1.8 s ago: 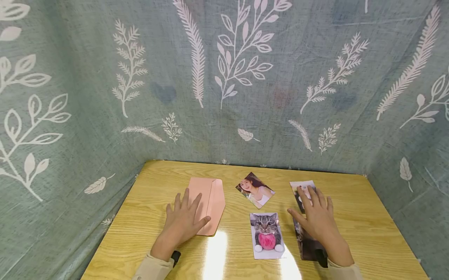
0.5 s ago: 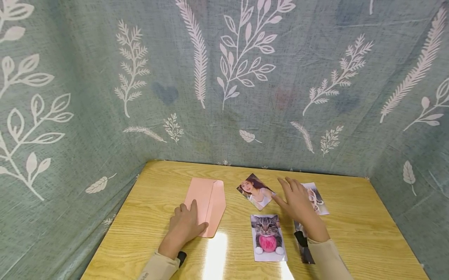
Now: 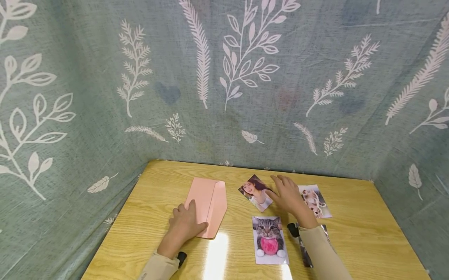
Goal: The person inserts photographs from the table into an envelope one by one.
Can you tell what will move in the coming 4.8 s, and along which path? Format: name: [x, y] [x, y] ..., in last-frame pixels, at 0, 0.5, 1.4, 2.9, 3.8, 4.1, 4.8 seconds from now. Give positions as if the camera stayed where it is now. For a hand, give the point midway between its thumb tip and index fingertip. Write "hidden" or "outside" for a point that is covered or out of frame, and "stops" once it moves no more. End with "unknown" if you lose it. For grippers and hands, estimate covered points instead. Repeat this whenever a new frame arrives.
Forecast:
photo of a woman in a white top: [257, 193] [257, 193] [257, 193] [259, 194] [241, 196] [234, 197] [226, 198]
right hand: [264, 184] [255, 181] [249, 178] [265, 177] [250, 180] [243, 180] [234, 182]

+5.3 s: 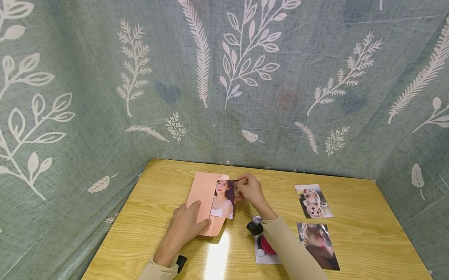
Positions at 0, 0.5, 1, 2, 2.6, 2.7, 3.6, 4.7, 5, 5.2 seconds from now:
photo of a woman in a white top: [221, 199] [219, 199] [218, 200] [215, 201] stops
right hand: [231, 182] [228, 182] [224, 183] [217, 185] [217, 186] [219, 186] [252, 188] [275, 219] [274, 223] [274, 225]

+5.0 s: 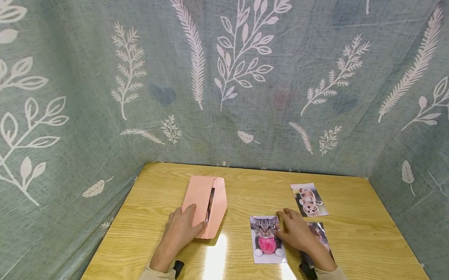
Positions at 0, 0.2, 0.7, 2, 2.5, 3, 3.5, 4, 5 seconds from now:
photo of a tabby cat with a pink ball: [267, 239] [267, 239] [265, 239] [263, 229] [261, 225] [256, 220] [246, 211] [234, 204] [223, 203]
right hand: [271, 223] [271, 225] [272, 223] [273, 211] [272, 208] [268, 203] [259, 195] [246, 187] [234, 186]

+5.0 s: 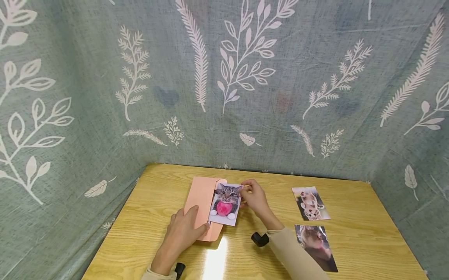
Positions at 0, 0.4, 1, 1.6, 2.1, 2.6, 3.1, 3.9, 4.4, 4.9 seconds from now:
photo of a tabby cat with a pink ball: [225, 204] [222, 204] [218, 205] [217, 206] [217, 206] [216, 206] [215, 206] stops
right hand: [236, 188] [231, 189] [223, 188] [226, 187] [226, 193] [222, 193] [217, 192] [214, 191] [223, 192] [244, 195]

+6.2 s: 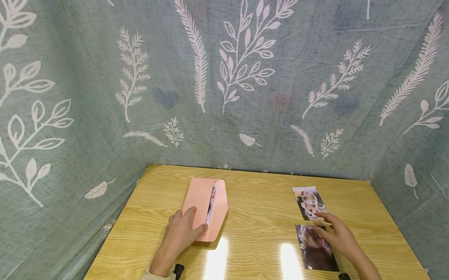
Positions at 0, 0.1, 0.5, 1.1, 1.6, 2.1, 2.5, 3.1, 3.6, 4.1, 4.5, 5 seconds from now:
dark glossy photo of an animal: [316, 247] [316, 247] [316, 247] [317, 248] [316, 246] [311, 239] [303, 232] [284, 220] [269, 212] [252, 205] [242, 204] [233, 203]
right hand: [310, 221] [312, 226] [315, 232] [320, 234] [322, 230] [320, 224] [313, 217] [295, 207] [279, 199] [262, 192] [251, 191] [242, 190]

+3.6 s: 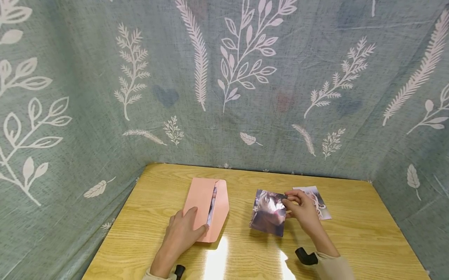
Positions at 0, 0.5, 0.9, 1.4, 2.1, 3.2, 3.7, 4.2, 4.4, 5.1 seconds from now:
dark glossy photo of an animal: [269, 212] [252, 206] [242, 205] [233, 204] [230, 204] [225, 206] stops
right hand: [279, 199] [262, 192] [251, 191] [242, 190] [239, 189] [230, 191] [224, 191] [226, 190] [229, 190] [230, 191]

